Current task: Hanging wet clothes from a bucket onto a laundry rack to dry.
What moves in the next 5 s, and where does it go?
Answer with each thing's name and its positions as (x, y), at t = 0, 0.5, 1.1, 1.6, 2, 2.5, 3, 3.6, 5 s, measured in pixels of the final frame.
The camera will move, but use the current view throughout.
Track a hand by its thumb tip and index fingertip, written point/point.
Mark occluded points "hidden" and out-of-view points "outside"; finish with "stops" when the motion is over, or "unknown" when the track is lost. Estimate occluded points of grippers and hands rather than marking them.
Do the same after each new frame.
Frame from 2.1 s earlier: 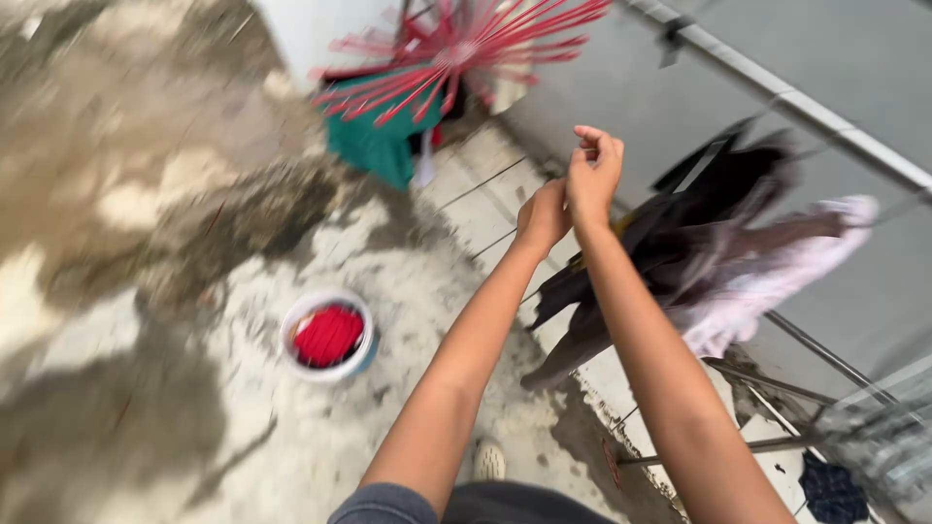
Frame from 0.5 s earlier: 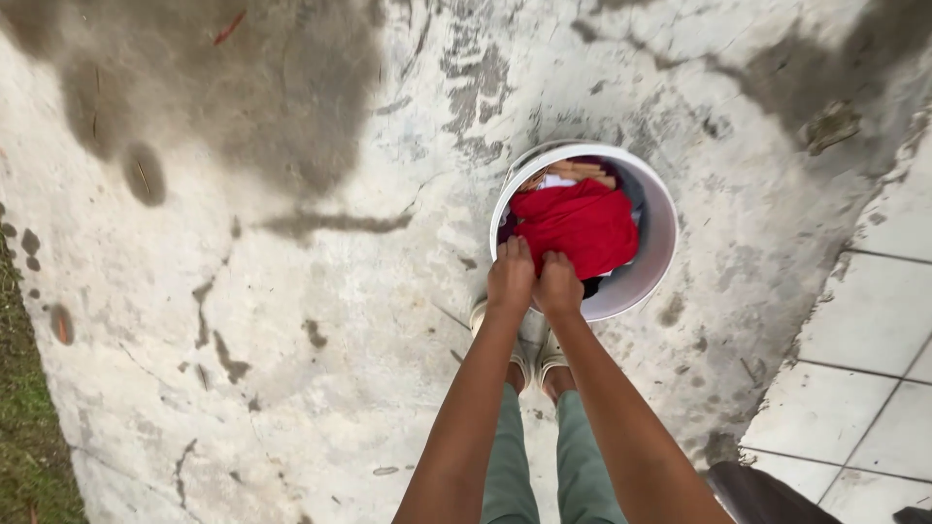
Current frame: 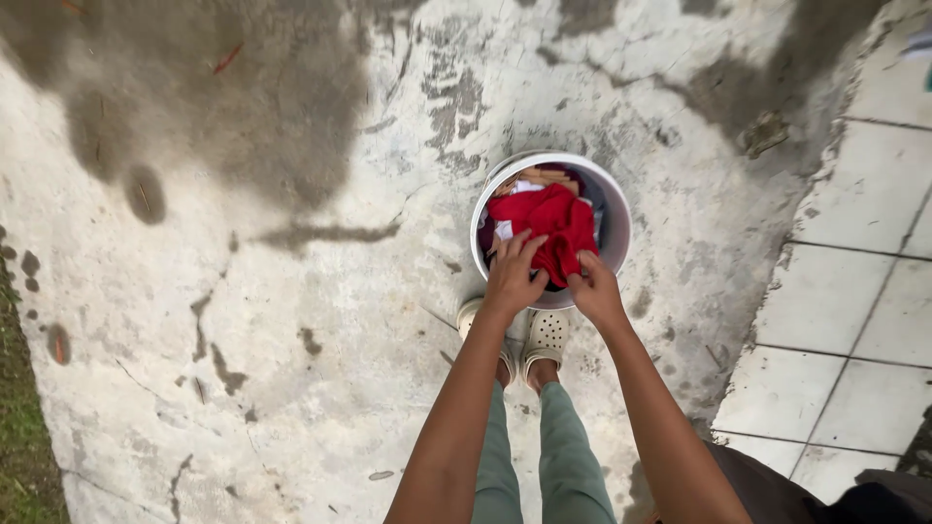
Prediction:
red shorts: (548, 226) (723, 454) outside outside outside outside outside outside hidden
left hand: (539, 271)/(540, 234) (751, 445)/(761, 413) unknown
right hand: (573, 275)/(570, 259) (774, 489)/(756, 470) outside outside outside outside unknown

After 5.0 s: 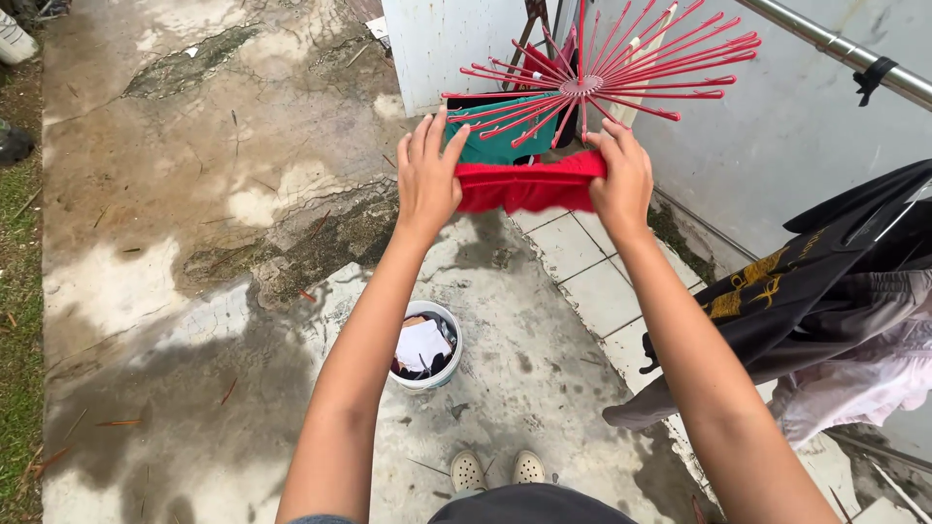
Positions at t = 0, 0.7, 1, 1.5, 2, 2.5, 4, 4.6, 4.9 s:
red shorts: (527, 186) (504, 247) (508, 190) (513, 319) (510, 241) (513, 264) (511, 353) (500, 240) (505, 377)
left hand: (445, 171)/(464, 125) (444, 194)/(464, 182) (441, 199)/(473, 160) (456, 250)/(472, 242) (446, 282)/(471, 270) (441, 215)/(458, 193) (440, 274)/(447, 280) (449, 274)/(476, 244) (472, 319)/(483, 310)
right hand: (604, 169)/(591, 135) (591, 197)/(566, 170) (584, 217)/(550, 171) (584, 257)/(558, 247) (563, 292)/(534, 284) (586, 207)/(580, 159) (576, 264)/(554, 259) (565, 270)/(549, 249) (552, 288)/(543, 297)

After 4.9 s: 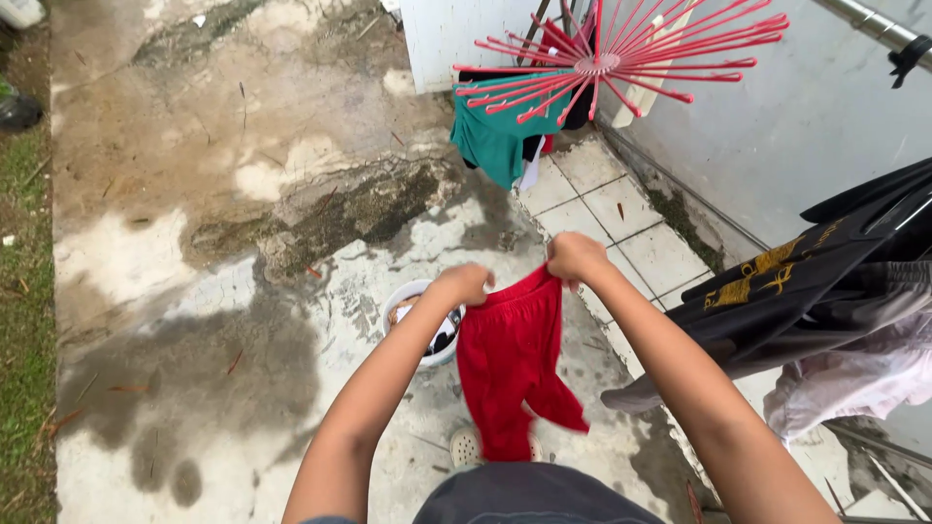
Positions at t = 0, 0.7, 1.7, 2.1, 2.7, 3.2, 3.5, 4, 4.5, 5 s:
red shorts: (513, 354) (524, 234) (568, 252) (580, 221) (676, 208) (751, 181) (750, 177) (760, 149) (733, 168) (751, 144)
left hand: (481, 295)/(492, 286) (582, 233)/(574, 241) (471, 264)/(458, 272) (449, 172)/(457, 177) (569, 149)/(570, 157) (725, 109)/(726, 117) (740, 88)/(740, 96) (723, 59)/(723, 69) (712, 115)/(710, 127) (778, 66)/(772, 76)
right hand: (563, 266)/(555, 275) (576, 217)/(571, 218) (658, 165)/(618, 190) (704, 188)/(684, 190) (806, 161)/(779, 163) (849, 182)/(828, 177) (849, 213)/(832, 206) (873, 185)/(864, 175) (832, 185)/(826, 177) (849, 168)/(840, 158)

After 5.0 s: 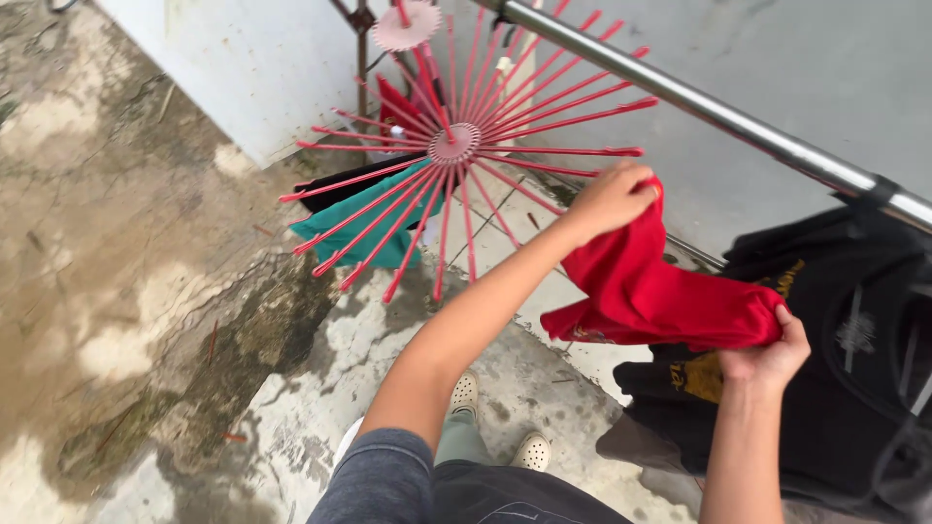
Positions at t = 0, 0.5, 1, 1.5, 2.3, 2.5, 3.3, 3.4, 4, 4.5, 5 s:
red shorts: (663, 291) (735, 319) (605, 356) (669, 393) (684, 372) (653, 372) (508, 380) (479, 373) (600, 384) (662, 314) (549, 189)
round red spoked clothes hanger: (454, 143) (449, 145) (409, 166) (410, 165) (403, 163) (385, 166) (369, 165) (368, 158) stops
left hand: (659, 196)/(655, 200) (615, 224)/(612, 215) (463, 304)/(460, 298) (573, 340)/(574, 345) (529, 284)/(522, 277) (484, 302)/(478, 291) (347, 302)/(343, 299) (323, 296)/(320, 292) (541, 276)/(535, 279) (551, 231)/(550, 222) (456, 153)/(447, 160)
right hand: (781, 308)/(765, 289) (829, 335)/(816, 315) (713, 314)/(696, 305) (751, 332)/(734, 324) (778, 358)/(761, 346) (754, 350)/(732, 337) (617, 369)/(598, 353) (579, 378)/(560, 360) (698, 369)/(685, 360) (773, 352)/(760, 339) (649, 191)/(643, 192)

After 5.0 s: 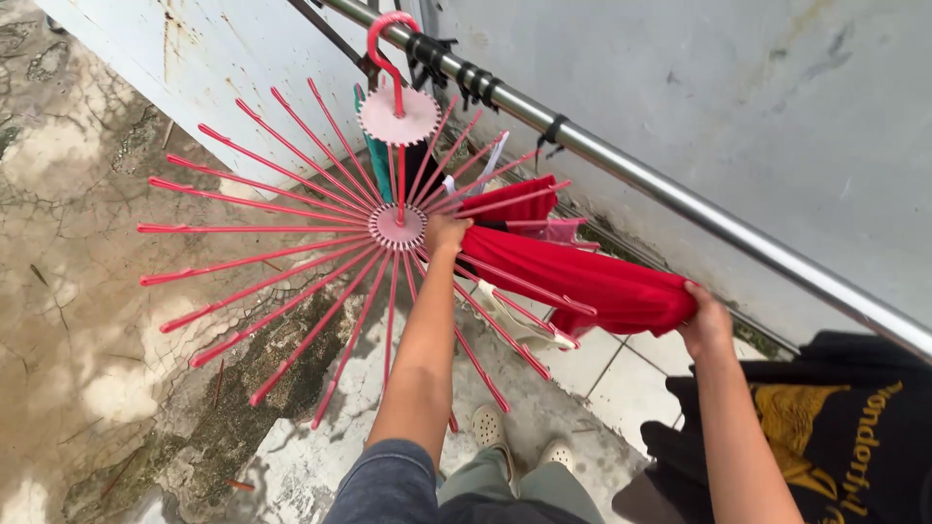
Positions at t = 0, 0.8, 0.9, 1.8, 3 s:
red shorts: (582, 285) (548, 242) (533, 248) (514, 267) (470, 351)
round red spoked clothes hanger: (398, 226) (406, 218) (404, 222) (401, 213) (348, 301)
left hand: (475, 219)/(466, 225) (495, 231)/(487, 230) (478, 228)/(467, 228) (470, 264)/(443, 227) (400, 433)/(409, 414)
right hand: (694, 280)/(686, 277) (617, 236)/(610, 238) (607, 241)/(604, 244) (558, 301)/(561, 290) (538, 434)/(527, 420)

